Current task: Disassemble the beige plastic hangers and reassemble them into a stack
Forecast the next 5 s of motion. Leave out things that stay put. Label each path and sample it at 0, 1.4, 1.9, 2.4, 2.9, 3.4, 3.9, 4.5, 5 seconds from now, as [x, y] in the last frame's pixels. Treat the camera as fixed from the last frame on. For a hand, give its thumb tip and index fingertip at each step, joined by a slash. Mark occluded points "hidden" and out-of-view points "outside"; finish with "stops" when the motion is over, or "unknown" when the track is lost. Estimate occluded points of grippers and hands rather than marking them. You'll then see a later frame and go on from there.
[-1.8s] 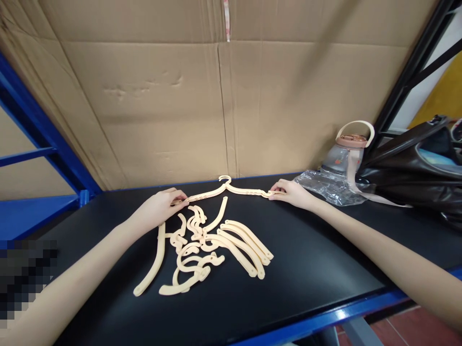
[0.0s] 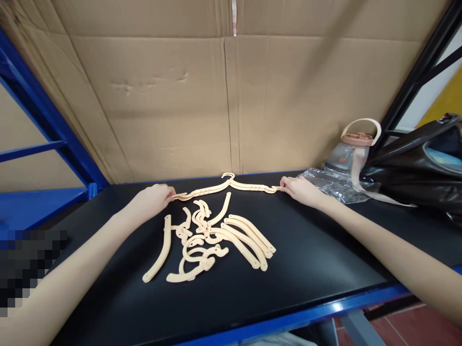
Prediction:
beige hanger hook: [189, 248] [189, 248] [189, 248] [189, 248] [189, 248] [192, 270] [230, 207] [252, 187] [253, 189]
beige hanger arm: [222, 211] [222, 211] [222, 211] [222, 211] [222, 211] [222, 211] [222, 211] [222, 211] [228, 202]
beige hanger arm: [163, 254] [163, 254] [163, 254] [163, 253] [180, 243] [171, 258] stops
left hand: [176, 195]/[174, 201] [218, 215]/[209, 217] [187, 202]/[168, 214] [177, 225]/[158, 243] [202, 219]/[180, 235] [201, 247]/[189, 255] [240, 208]/[240, 218] [218, 210]/[218, 212] [220, 211]/[218, 216]
right hand: [280, 187]/[283, 189] [266, 205]/[259, 198] [256, 226]/[248, 220] [257, 226]/[249, 222] [256, 227]/[249, 224] [256, 227]/[249, 224] [233, 230]/[228, 233] [254, 189]/[258, 198] [255, 188]/[258, 198]

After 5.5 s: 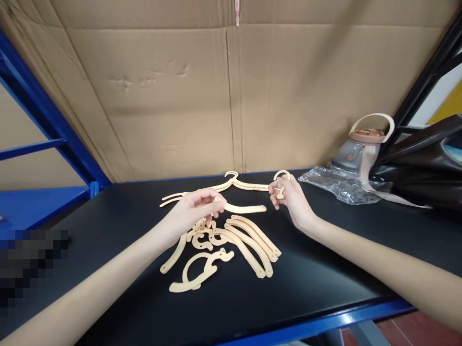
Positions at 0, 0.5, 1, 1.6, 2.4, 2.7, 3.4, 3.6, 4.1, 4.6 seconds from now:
beige hanger hook: [282, 182] [250, 186] [265, 186] [265, 254] [253, 246] [256, 220] [206, 168] [210, 177] [219, 171] [220, 178]
beige hanger arm: [240, 209] [174, 190] [224, 209] [235, 220] hidden hidden [196, 207] [192, 221] [196, 198] [204, 217]
beige hanger arm: [258, 230] [258, 230] [258, 230] [258, 230] [258, 230] [258, 230] [258, 230] [258, 230] [257, 231] [265, 209]
left hand: [228, 203]/[223, 208] [168, 166]/[171, 171] [223, 209]/[230, 215] [229, 225]/[232, 235] [218, 232]/[234, 233] [239, 226]/[234, 237] [212, 189]/[220, 185] [208, 200]/[222, 189] [210, 195]/[220, 193] [223, 197]/[231, 195]
right hand: [276, 177]/[282, 182] [258, 196]/[244, 195] [254, 201]/[251, 202] [257, 229]/[251, 227] [254, 226]/[244, 226] [247, 225]/[240, 223] [249, 220]/[243, 219] [250, 217]/[244, 219] [252, 218]/[243, 222] [271, 210]/[262, 210]

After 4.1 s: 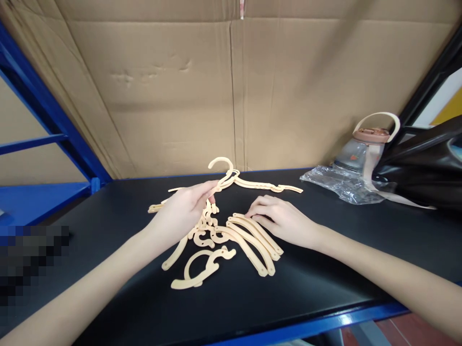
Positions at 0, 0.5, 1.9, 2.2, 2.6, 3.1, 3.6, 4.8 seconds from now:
beige hanger hook: [223, 168] [223, 174] [244, 195] [250, 200] [248, 198] [245, 184] [264, 162] [304, 176]
beige hanger arm: [199, 195] [207, 215] [221, 232] [223, 236] [222, 224] [219, 219] [235, 193] [263, 194]
beige hanger arm: [260, 229] [268, 208] [265, 218] [266, 223] [266, 223] [257, 220] [279, 201] hidden
left hand: [212, 192]/[223, 191] [226, 194]/[233, 193] [243, 216]/[252, 224] [245, 224]/[250, 235] [242, 219]/[245, 233] [245, 210]/[248, 214] [222, 198]/[227, 194] [206, 187]/[215, 189]
right hand: [254, 216]/[245, 220] [273, 209]/[264, 209] [250, 225]/[256, 226] [250, 233]/[253, 233] [249, 229]/[254, 231] [246, 222]/[253, 213] [262, 189]/[264, 184] [264, 199]/[259, 193]

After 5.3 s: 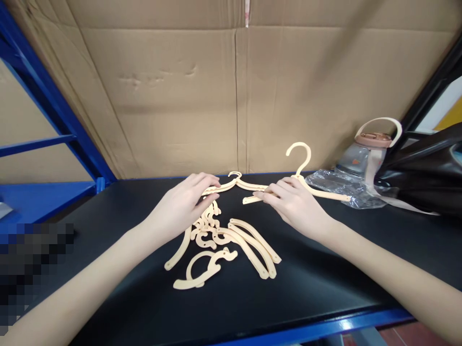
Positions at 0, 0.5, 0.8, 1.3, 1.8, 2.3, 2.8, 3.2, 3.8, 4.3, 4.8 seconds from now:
beige hanger hook: [300, 156] [297, 154] [296, 154] [289, 160] [320, 174] [295, 182] [300, 186] [295, 187] [312, 183] [305, 186] [304, 187]
beige hanger arm: [263, 196] [263, 198] [263, 199] [259, 204] [266, 195] [262, 206] [263, 204] [264, 210] [265, 217] [262, 226] [260, 231]
beige hanger arm: [328, 194] [330, 191] [330, 190] [325, 193] [321, 213] [329, 225] [329, 228] [331, 228] [306, 206] [298, 205] [300, 204]
beige hanger arm: [184, 244] [185, 242] [198, 238] stops
notched beige hanger end piece: [214, 208] [214, 208] [214, 208] [225, 207] [237, 202] [241, 212] [233, 208] [233, 212] [236, 226] [235, 241] [236, 243]
left hand: [214, 192]/[218, 192] [193, 203]/[181, 218] [209, 207]/[202, 224] [218, 204]/[221, 206] [222, 199]/[221, 204] [232, 208]/[231, 215] [235, 210]/[231, 218] [236, 207]/[234, 221] [239, 223]/[244, 225] [238, 239]/[241, 254] [235, 241]/[233, 258]
right hand: [271, 198]/[258, 196] [274, 198]/[257, 196] [274, 198]/[256, 197] [271, 203]/[254, 202] [270, 201]/[260, 192] [258, 210]/[265, 217] [258, 206]/[255, 207] [257, 213]/[254, 210] [255, 224]/[252, 229] [251, 236]/[248, 243] [251, 238]/[247, 249]

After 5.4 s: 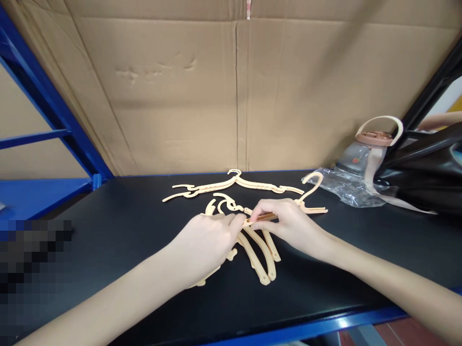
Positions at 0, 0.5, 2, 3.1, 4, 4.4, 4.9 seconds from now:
beige hanger hook: [312, 183] [293, 149] [228, 160] [216, 155] [211, 155] [204, 162] [166, 246]
beige hanger arm: [268, 217] [245, 189] [154, 203] [168, 198] [169, 201] [171, 217] [186, 208]
beige hanger arm: [315, 210] hidden [257, 224] [249, 209] [249, 207] [251, 204] [253, 222]
notched beige hanger end piece: [217, 217] [201, 196] [60, 206] [117, 203] [130, 209] [139, 228] [158, 205]
notched beige hanger end piece: [231, 204] [231, 204] hidden [291, 182] [274, 199] [278, 201] [268, 226]
left hand: [228, 235]/[234, 235] [223, 196]/[221, 197] [239, 221]/[252, 212] [221, 203]/[243, 200] [220, 202]/[242, 199] [227, 205]/[245, 198] [250, 224]/[254, 231]
right hand: [254, 222]/[252, 227] [272, 200]/[262, 196] [264, 223]/[259, 186] [283, 166]/[282, 171] [275, 201]/[273, 205] [269, 209]/[276, 214] [267, 226]/[266, 228]

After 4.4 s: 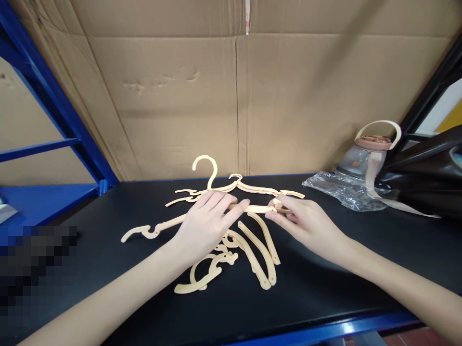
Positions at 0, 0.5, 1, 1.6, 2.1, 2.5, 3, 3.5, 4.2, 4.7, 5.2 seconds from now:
beige hanger hook: [206, 168] [170, 249] [158, 261] [152, 260] [146, 264] [147, 261] [150, 264] [149, 224] [249, 141] [238, 159] [236, 175]
beige hanger arm: [175, 221] [189, 213] [182, 218] [178, 220] [175, 223] [170, 225] [166, 229] [177, 228] [222, 170] [218, 180] [217, 186]
beige hanger arm: [251, 209] [253, 226] [252, 224] [249, 222] [247, 221] [244, 221] [246, 227] [257, 201] [270, 172] [259, 180] [256, 185]
notched beige hanger end piece: [145, 232] [162, 210] [150, 218] [144, 224] [138, 227] [132, 229] [126, 233] [135, 229] [187, 178] [190, 190] [190, 193]
notched beige hanger end piece: [278, 206] [268, 230] [267, 223] [263, 223] [264, 221] [261, 222] [259, 229] [269, 228] [303, 182] [286, 184] [280, 190]
left hand: [228, 209]/[245, 202] [251, 228]/[255, 235] [251, 222]/[245, 237] [250, 221]/[247, 234] [248, 221]/[241, 233] [249, 221]/[243, 232] [248, 227]/[243, 237] [251, 230]/[249, 234] [198, 181]/[197, 177] [202, 200]/[195, 189] [200, 196]/[194, 194]
right hand: [268, 213]/[276, 218] [266, 230]/[267, 233] [271, 226]/[267, 227] [273, 222]/[265, 222] [275, 220]/[269, 220] [279, 220]/[264, 217] [275, 226]/[265, 229] [262, 232]/[268, 234] [288, 184]/[297, 192] [274, 187]/[280, 191] [273, 189]/[279, 190]

